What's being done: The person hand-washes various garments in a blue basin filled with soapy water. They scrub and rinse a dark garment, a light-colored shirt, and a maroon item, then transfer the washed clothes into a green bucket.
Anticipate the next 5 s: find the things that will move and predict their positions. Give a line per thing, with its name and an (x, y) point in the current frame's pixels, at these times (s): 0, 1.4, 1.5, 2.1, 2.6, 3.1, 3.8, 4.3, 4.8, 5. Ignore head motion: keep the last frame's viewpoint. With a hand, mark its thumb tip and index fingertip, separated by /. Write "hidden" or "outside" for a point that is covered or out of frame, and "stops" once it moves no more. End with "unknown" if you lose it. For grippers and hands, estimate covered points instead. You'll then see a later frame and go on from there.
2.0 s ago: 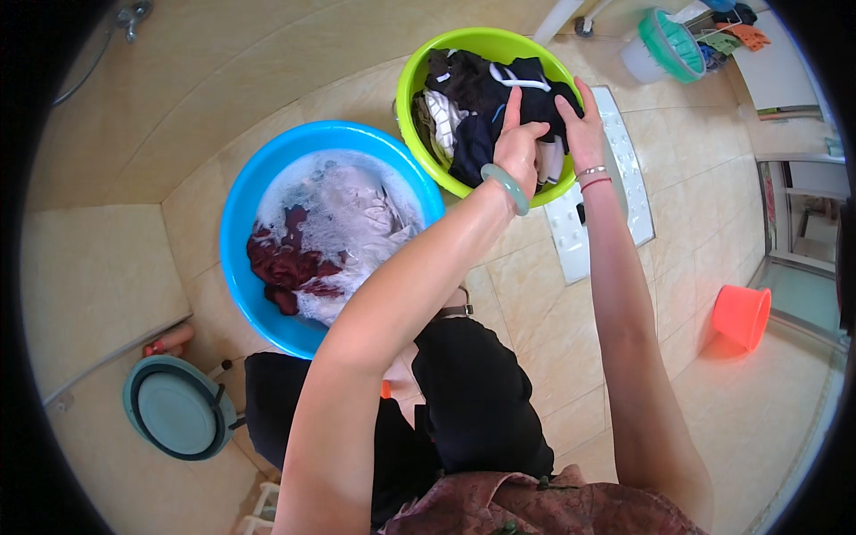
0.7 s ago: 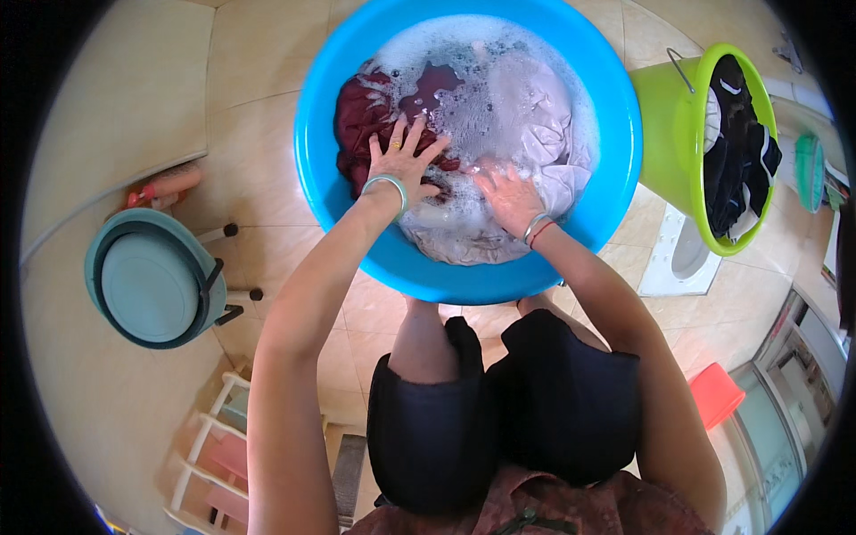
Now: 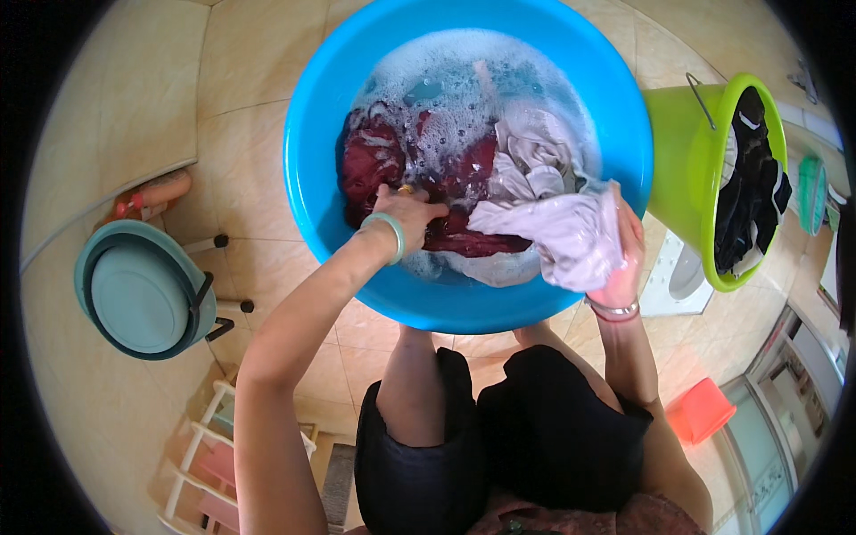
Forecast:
light beige garment: (548, 207) (484, 220) (492, 202) (478, 198) (481, 181) (484, 196) (479, 176) (484, 167) (478, 163) (454, 164)
maroon garment: (395, 181) (398, 164) stops
left hand: (418, 225)/(439, 208) (469, 186)/(482, 172) (470, 193)/(483, 179) (379, 168)/(395, 127) (473, 174)/(452, 164) (588, 280)/(592, 268) (381, 96)/(378, 81) (460, 136)/(481, 127) (428, 113)/(432, 84) (417, 146)/(413, 131)
right hand: (614, 202)/(592, 191) (458, 315)/(462, 300) (494, 248)/(495, 236) (604, 165)/(585, 156) (546, 152)/(553, 132) (477, 183)/(473, 177) (591, 186)/(566, 175) (542, 148)/(566, 118) (511, 105)/(533, 67) (489, 116)/(509, 84)

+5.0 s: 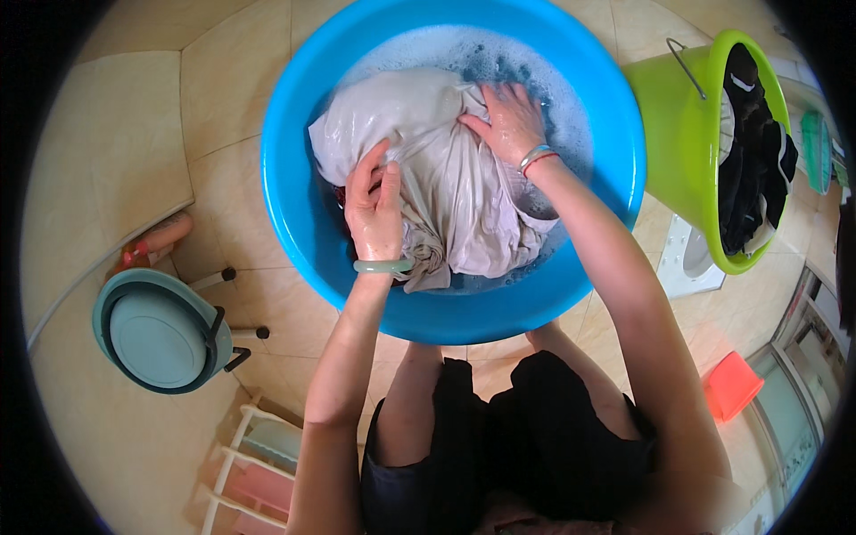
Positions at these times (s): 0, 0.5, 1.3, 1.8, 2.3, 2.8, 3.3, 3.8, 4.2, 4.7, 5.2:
light beige garment: (435, 174) (452, 164) (433, 174) (431, 175) (443, 178) (444, 175) (441, 178) (485, 180) (486, 185) (478, 184) (475, 180)
left hand: (392, 163)/(386, 149) (404, 128)/(441, 123) (433, 161)/(458, 153) (438, 163)/(467, 158) (443, 172)/(469, 160) (443, 177)/(470, 163) (460, 180)/(475, 173) (492, 214)/(488, 186) (463, 116)/(488, 112) (436, 167)/(455, 178) (431, 168)/(452, 181)
right hand: (466, 117)/(482, 81) (392, 259)/(380, 237) (454, 142)/(462, 151) (440, 186)/(448, 182) (421, 224)/(435, 222) (427, 207)/(429, 200) (466, 178)/(463, 176) (530, 160)/(535, 116) (426, 277)/(445, 261) (433, 211)/(441, 212) (438, 205)/(448, 209)

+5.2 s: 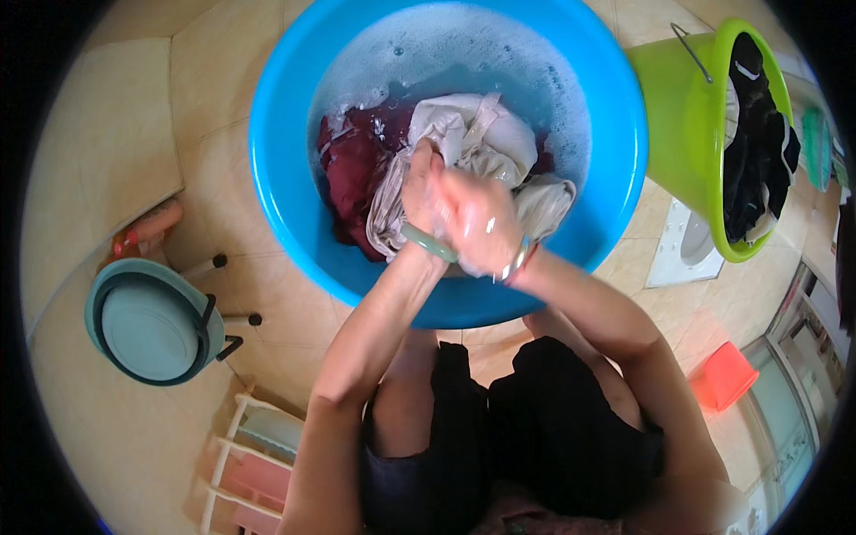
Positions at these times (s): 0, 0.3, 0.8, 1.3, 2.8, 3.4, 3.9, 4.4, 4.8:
light beige garment: (475, 158) (464, 151) (475, 164) (465, 178) (472, 178) (481, 193) (482, 187) (473, 213) (486, 197)
left hand: (429, 145)/(450, 159) (434, 152)/(453, 151) (427, 144)/(448, 165) (411, 141)/(437, 138) (425, 104)/(449, 98) (433, 127)/(462, 125) (447, 116)/(458, 115) (431, 109)/(448, 101) (438, 124)/(466, 120)
right hand: (436, 182)/(447, 187) (441, 178)/(456, 183) (431, 195)/(436, 193) (499, 183)/(499, 176) (474, 107)/(472, 91) (447, 103)/(461, 113) (479, 87)/(491, 84) (422, 180)/(434, 156) (436, 108)/(455, 117)

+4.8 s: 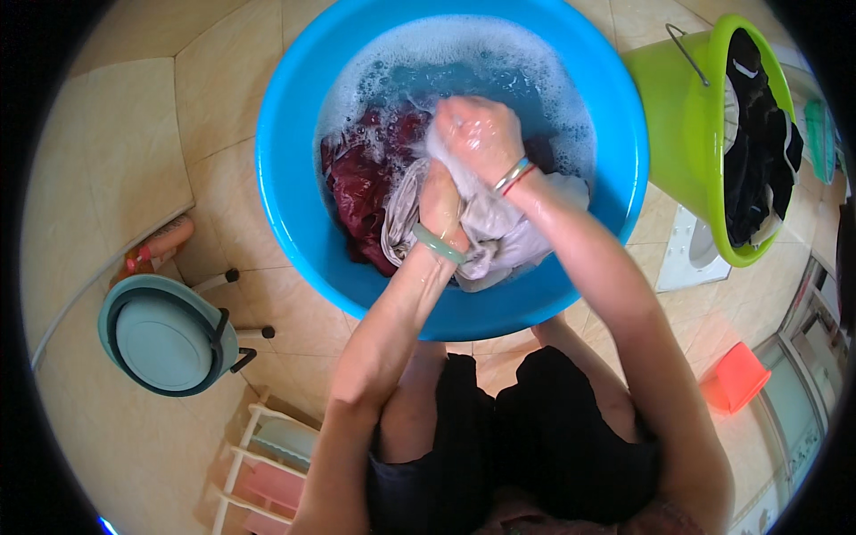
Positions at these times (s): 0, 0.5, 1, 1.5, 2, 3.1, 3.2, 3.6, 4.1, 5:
light beige garment: (486, 211) (484, 206) (480, 202) (473, 178) (484, 205) (479, 215) (480, 194) (486, 218) (481, 219) (488, 203)
left hand: (435, 142)/(462, 135) (433, 145)/(455, 137) (446, 142)/(423, 126) (427, 118)/(401, 92) (443, 121)/(463, 115) (411, 137)/(421, 123) (416, 135)/(428, 121) (443, 143)/(465, 140) (444, 150)/(470, 148) (443, 130)/(466, 126)
right hand: (430, 126)/(450, 135) (455, 114)/(465, 117) (485, 136)/(495, 131) (480, 108)/(492, 92) (446, 113)/(450, 123) (423, 184)/(417, 172) (414, 196)/(412, 186) (440, 123)/(454, 133) (448, 130)/(461, 139) (485, 84)/(493, 96)

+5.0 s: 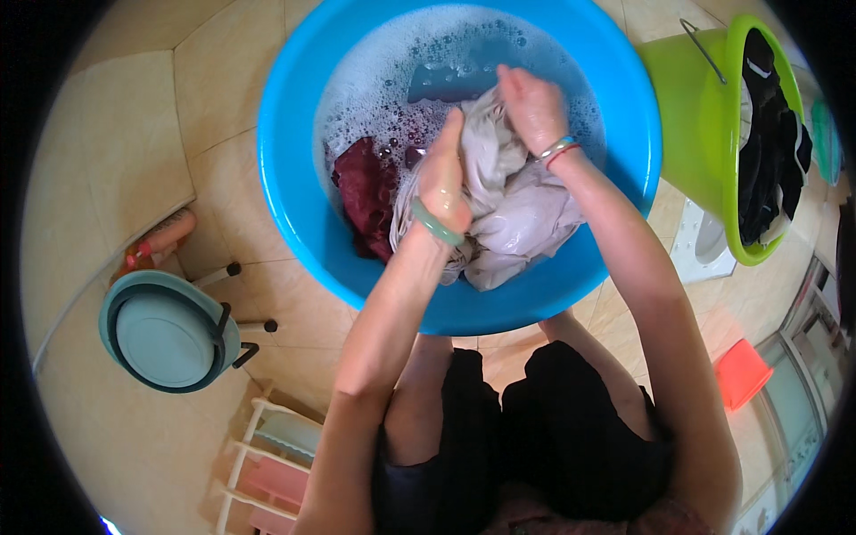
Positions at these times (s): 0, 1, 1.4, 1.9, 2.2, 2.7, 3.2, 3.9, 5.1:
light beige garment: (498, 194) (495, 209) (493, 203) (494, 198) (487, 186) (484, 181) (505, 195) (480, 195) (503, 194)
left hand: (453, 118)/(476, 115) (438, 126)/(469, 124) (448, 134)/(474, 131) (439, 137)/(466, 129) (414, 138)/(431, 135) (430, 112)/(459, 117) (424, 139)/(446, 143) (404, 104)/(414, 117) (414, 146)/(433, 147)
right hand: (496, 73)/(504, 85) (452, 118)/(465, 126) (455, 109)/(469, 121) (490, 83)/(496, 91) (515, 85)/(517, 82) (405, 202)/(427, 195) (424, 169)/(442, 172) (488, 119)/(468, 123) (406, 182)/(422, 180)

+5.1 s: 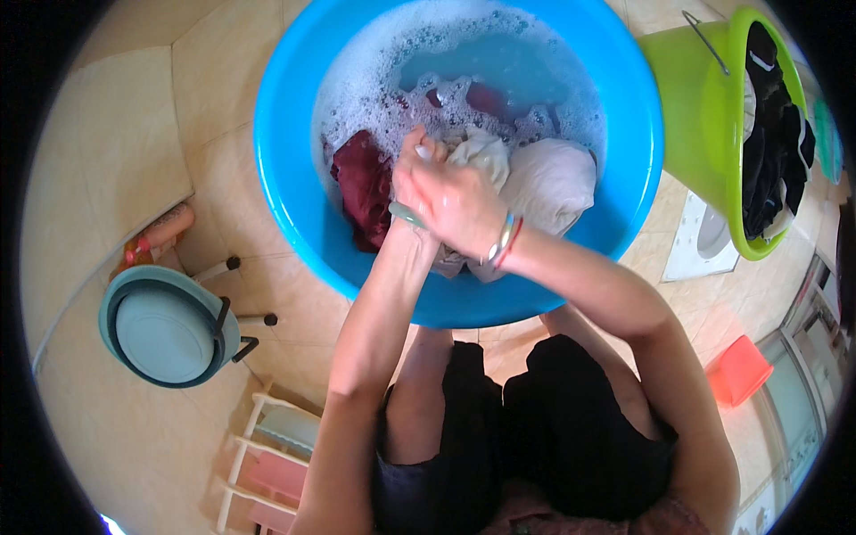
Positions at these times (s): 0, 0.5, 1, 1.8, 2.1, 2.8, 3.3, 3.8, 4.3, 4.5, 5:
light beige garment: (506, 187) (504, 203) (494, 211) (461, 168) (471, 170) (432, 123) (444, 115) (464, 121) (434, 124) stops
left hand: (416, 139)/(435, 140) (421, 134)/(444, 128) (427, 142)/(451, 132) (328, 110)/(338, 100) (467, 185)/(441, 136) (366, 114)/(333, 104) (425, 151)/(423, 164) (453, 131)/(428, 100) (451, 124)/(478, 119) (429, 134)/(463, 116) (441, 141)/(467, 126)
right hand: (407, 174)/(424, 173) (417, 146)/(431, 145) (425, 121)/(445, 131) (497, 132)/(502, 113) (512, 138)/(517, 142) (505, 185)/(528, 172) (510, 129)/(526, 135) (547, 118)/(552, 102) (475, 104)/(482, 114) (427, 179)/(436, 176) (426, 175)/(439, 175)

